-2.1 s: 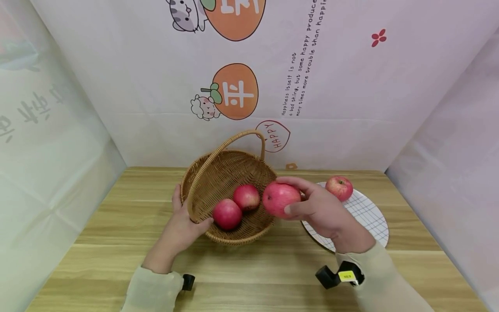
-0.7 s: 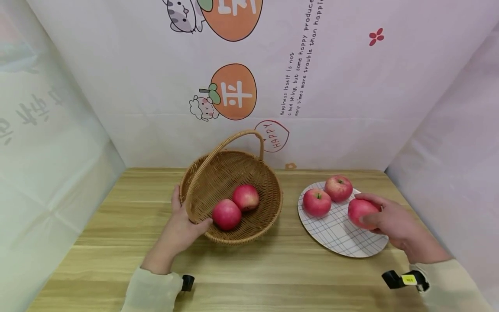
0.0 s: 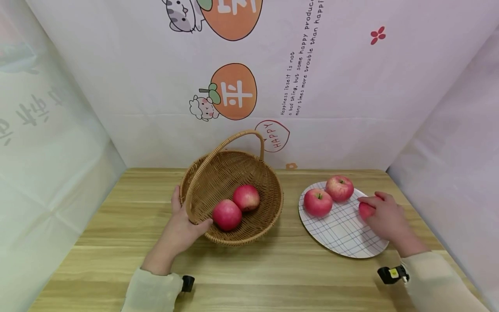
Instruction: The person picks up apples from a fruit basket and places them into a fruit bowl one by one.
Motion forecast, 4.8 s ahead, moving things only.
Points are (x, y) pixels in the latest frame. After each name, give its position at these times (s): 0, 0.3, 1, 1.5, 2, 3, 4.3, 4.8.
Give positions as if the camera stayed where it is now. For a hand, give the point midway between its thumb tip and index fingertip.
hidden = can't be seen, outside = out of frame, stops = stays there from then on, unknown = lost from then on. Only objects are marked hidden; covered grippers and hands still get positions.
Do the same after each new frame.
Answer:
right hand: (366, 208) (364, 209) (358, 210) (375, 195) (375, 193) (330, 178) (258, 208) (255, 210)

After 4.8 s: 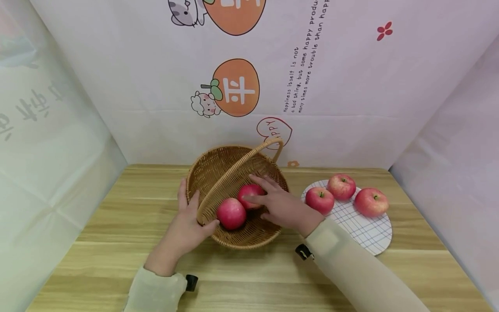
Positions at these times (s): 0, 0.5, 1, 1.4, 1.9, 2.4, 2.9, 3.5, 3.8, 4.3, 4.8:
red apple: (251, 197) (251, 197) (251, 197) (252, 198) (253, 198) (255, 198) (258, 197) (257, 192) (254, 192) (255, 193) (263, 196)
right hand: (257, 208) (254, 208) (252, 208) (252, 206) (252, 202) (256, 204) (256, 203) (254, 191) (251, 189) (255, 187) (265, 189)

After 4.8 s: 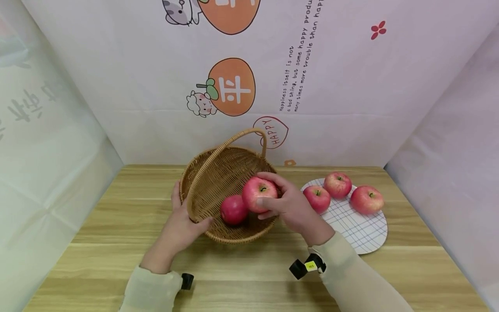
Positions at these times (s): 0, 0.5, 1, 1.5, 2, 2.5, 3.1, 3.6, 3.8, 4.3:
red apple: (260, 195) (273, 199) (302, 197) (348, 199) (359, 221) (343, 227) (335, 229) (329, 225) (328, 224) (327, 221)
right hand: (261, 188) (277, 191) (305, 189) (351, 190) (361, 209) (346, 218) (339, 219) (332, 216) (331, 215) (328, 213)

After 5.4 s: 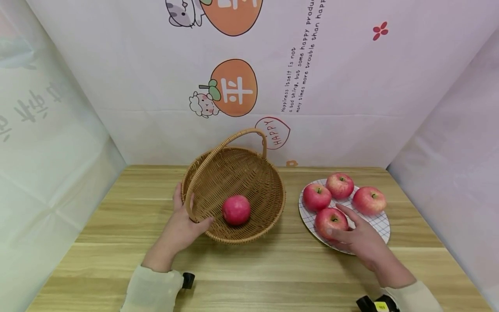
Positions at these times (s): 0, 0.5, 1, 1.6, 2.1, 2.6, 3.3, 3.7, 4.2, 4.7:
right hand: (337, 217) (362, 201) (368, 182) (322, 174) (274, 182) (259, 188) (252, 193) (246, 197) (240, 202) (238, 204)

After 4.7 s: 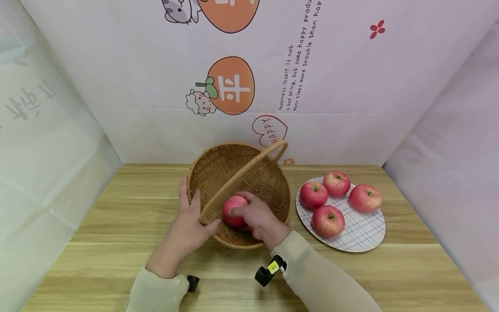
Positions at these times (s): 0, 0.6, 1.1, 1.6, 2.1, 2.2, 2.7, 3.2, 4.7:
red apple: (236, 211) (239, 204) (239, 200) (242, 194) (247, 192) (247, 193) (266, 191) (299, 194) (382, 225)
right hand: (236, 202) (240, 197) (239, 192) (242, 189) (245, 192) (247, 192) (265, 191) (300, 193) (380, 221)

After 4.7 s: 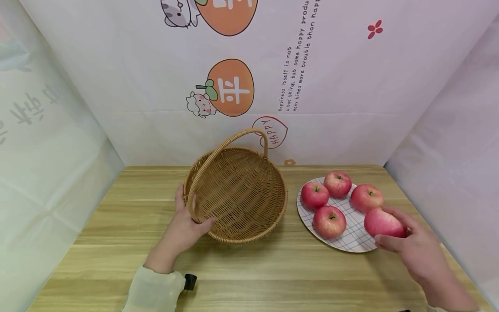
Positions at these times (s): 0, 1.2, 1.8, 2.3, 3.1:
red apple: (384, 224) (371, 227) (365, 224) (363, 222) (362, 220)
right hand: (381, 221) (367, 224) (365, 221) (368, 221) (369, 218)

